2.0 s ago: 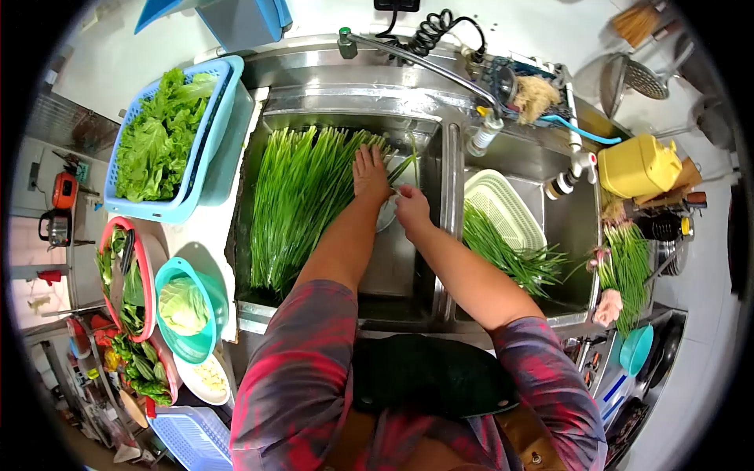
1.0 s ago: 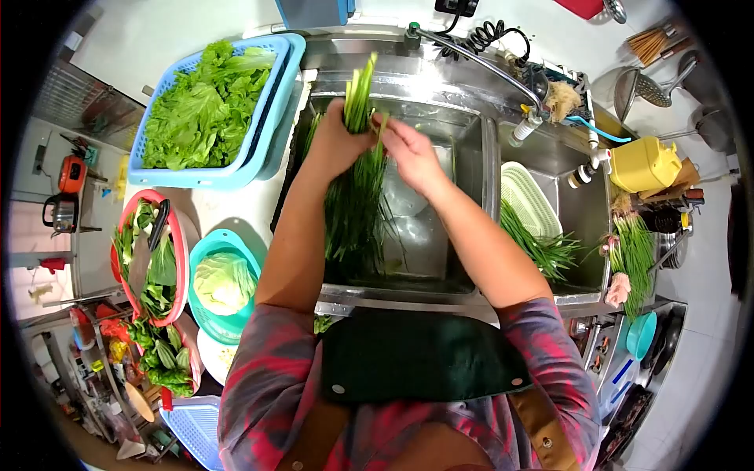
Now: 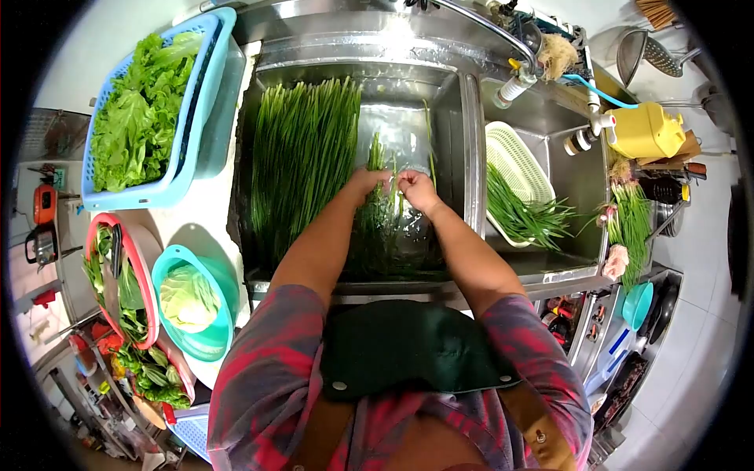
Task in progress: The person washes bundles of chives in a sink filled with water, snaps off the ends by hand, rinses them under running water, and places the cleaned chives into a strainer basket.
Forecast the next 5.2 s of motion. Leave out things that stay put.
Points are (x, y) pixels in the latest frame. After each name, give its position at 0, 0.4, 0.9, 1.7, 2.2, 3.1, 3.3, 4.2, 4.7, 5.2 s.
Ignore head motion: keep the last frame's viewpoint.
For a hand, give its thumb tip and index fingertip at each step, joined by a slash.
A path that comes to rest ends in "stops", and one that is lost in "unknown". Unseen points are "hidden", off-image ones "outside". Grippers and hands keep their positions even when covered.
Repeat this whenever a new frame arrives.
left hand: (389, 175)/(388, 178) (394, 187)/(392, 177) (387, 167)/(384, 170) (389, 173)/(385, 165) (387, 180)/(389, 170) (384, 176)/(383, 171) (385, 173)/(380, 166) (388, 184)/(390, 175) (381, 173)/(374, 164) (386, 171)/(381, 164)
right hand: (398, 181)/(396, 182) (401, 179)/(397, 180) (419, 170)/(416, 170) (393, 172)/(393, 171) (398, 169)/(396, 168) (401, 178)/(411, 173) (389, 169)/(391, 167) (394, 170)/(393, 168) (384, 172)/(390, 171) (384, 176)/(386, 172)

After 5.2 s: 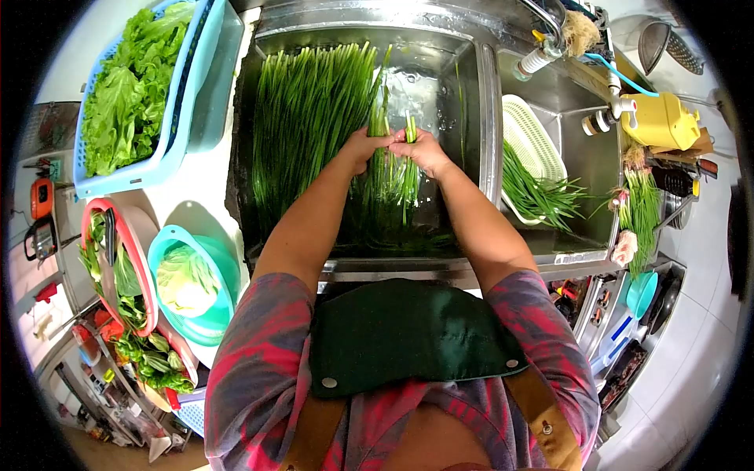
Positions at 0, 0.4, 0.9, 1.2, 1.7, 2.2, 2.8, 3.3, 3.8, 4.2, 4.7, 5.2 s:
bunch of green chives: (395, 168) (422, 171) (399, 170) (432, 169) (405, 171) (403, 172) (410, 167) (412, 173) (424, 177) (413, 173) (410, 174) (417, 176)
left hand: (397, 139)/(391, 132) (392, 144)/(387, 139) (396, 152)/(391, 138) (384, 169)/(380, 161) (399, 143)/(398, 136) (405, 138)/(401, 138) (406, 130)/(407, 130) (402, 142)/(400, 141) (401, 156)/(401, 153) (402, 146)/(402, 139) (402, 157)/(400, 143) (385, 156)/(391, 147)
right hand: (393, 145)/(396, 141) (419, 129)/(419, 129) (394, 153)/(398, 152) (416, 139)/(419, 136) (404, 152)/(405, 151) (402, 144)/(401, 141) (407, 142)/(413, 138) (409, 145)/(411, 145) (417, 139)/(415, 143) (410, 137)/(412, 139) (406, 150)/(409, 149) (408, 148)/(406, 151)

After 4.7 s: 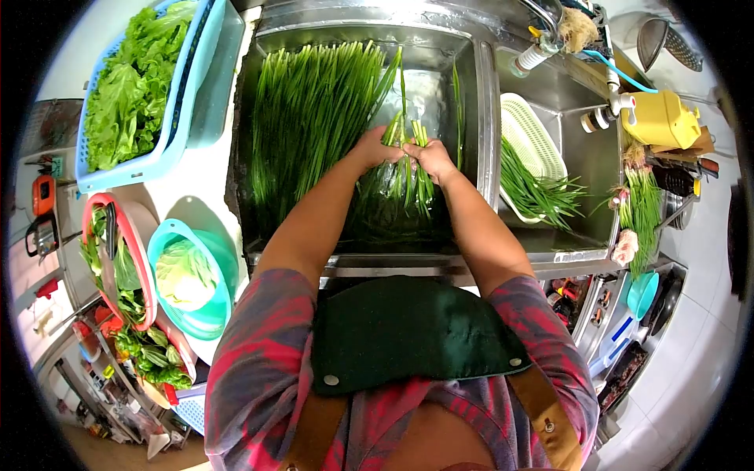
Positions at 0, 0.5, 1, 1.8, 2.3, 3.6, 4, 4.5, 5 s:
bunch of green chives: (409, 171) (415, 173) (445, 146) (418, 171) (415, 171) (417, 168) (424, 165) (414, 178) (414, 177)
left hand: (401, 154)/(398, 140) (384, 153)/(389, 144) (386, 141)/(385, 136) (395, 144)/(394, 142) (396, 135)/(393, 138) (403, 151)/(399, 142) (406, 147)/(406, 139) (398, 154)/(394, 143) (396, 143)/(395, 141)
right hand: (404, 146)/(408, 145) (407, 145)/(405, 147) (446, 88)/(452, 89) (405, 152)/(406, 147) (403, 151)/(405, 148) (412, 137)/(412, 131) (430, 130)/(429, 126) (402, 152)/(402, 150) (406, 151)/(403, 151)

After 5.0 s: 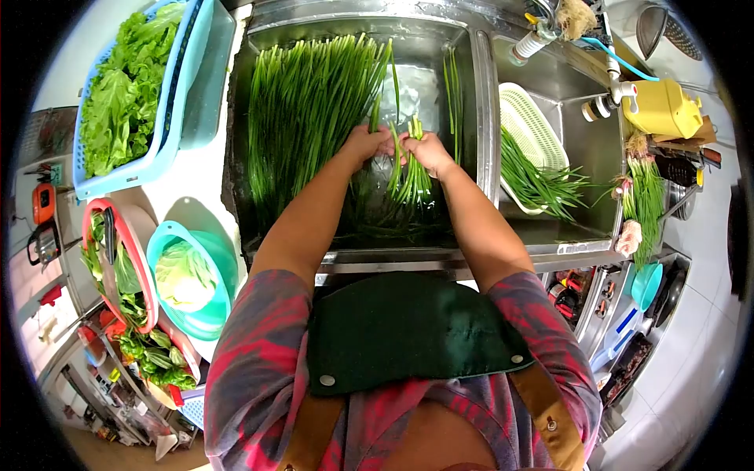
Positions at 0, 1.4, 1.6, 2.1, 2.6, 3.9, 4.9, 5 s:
small handful of chives: hidden hidden hidden hidden (369, 108) (381, 164) hidden hidden
left hand: (394, 135)/(392, 134) (385, 141)/(385, 140) (391, 142)/(390, 140) (393, 138)/(394, 136) (402, 83)/(371, 63) (405, 152)/(396, 143) (374, 143)/(379, 146) (372, 144)/(377, 145)
right hand: (403, 143)/(401, 144) (403, 137)/(402, 134) (398, 142)/(401, 137) (408, 134)/(404, 131) (416, 158)/(422, 154) (407, 137)/(407, 140) (400, 144)/(398, 141) (400, 144)/(397, 141)

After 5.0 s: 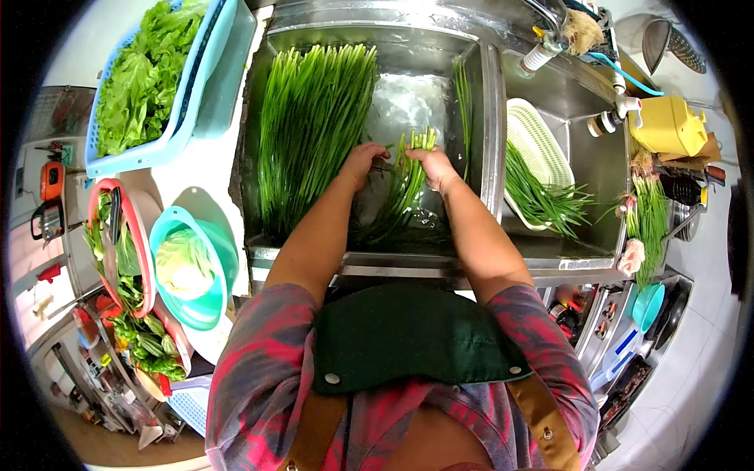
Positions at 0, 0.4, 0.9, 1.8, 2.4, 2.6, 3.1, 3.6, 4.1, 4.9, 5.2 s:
bunch of green chives: (410, 177) (409, 182) (415, 179) (410, 178) (411, 178) (413, 179) (415, 175) (422, 192) (422, 175) (416, 175) (414, 172)
small handful of chives: hidden hidden hidden hidden hidden hidden hidden (351, 119) (317, 133) (381, 173) (380, 168)
left hand: (380, 150)/(386, 152) (399, 148)/(399, 149) (397, 149)/(402, 144) (406, 143)/(407, 136) (401, 158)/(401, 148) (403, 158)/(403, 148) (392, 157)/(395, 154) (362, 100)/(351, 83) (326, 91)/(309, 92) (409, 151)/(404, 142) (406, 147)/(401, 139)
right hand: (407, 152)/(405, 149) (407, 157)/(404, 158) (411, 144)/(408, 147) (405, 157)/(403, 149) (411, 150)/(410, 151) (412, 153)/(412, 154) (408, 150)/(407, 144) (423, 163)/(435, 159) (426, 142)/(427, 138) (415, 146)/(417, 146) (415, 145)/(415, 147)

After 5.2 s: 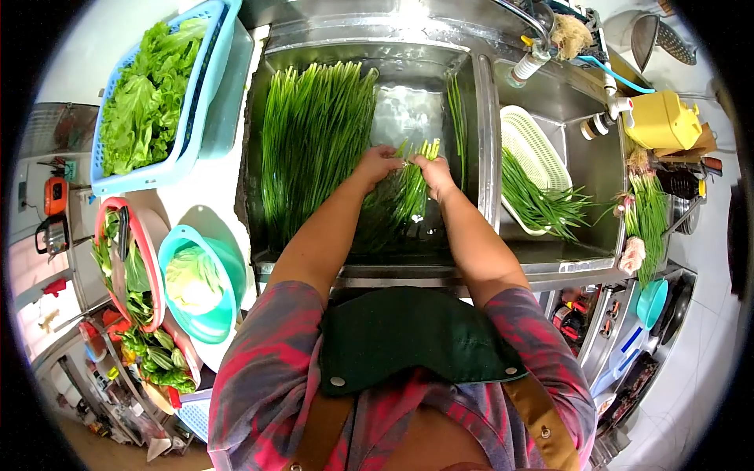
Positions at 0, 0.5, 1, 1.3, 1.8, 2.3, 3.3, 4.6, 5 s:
small handful of chives: hidden hidden hidden hidden hidden hidden (346, 133) (384, 157) (382, 165)
left hand: (404, 161)/(399, 153) (402, 158)/(401, 153) (398, 153)/(399, 152) (392, 148)/(391, 148) (401, 150)/(400, 152) (397, 164)/(399, 152) (353, 114)/(343, 103) (404, 150)/(400, 145) (406, 154)/(406, 150)

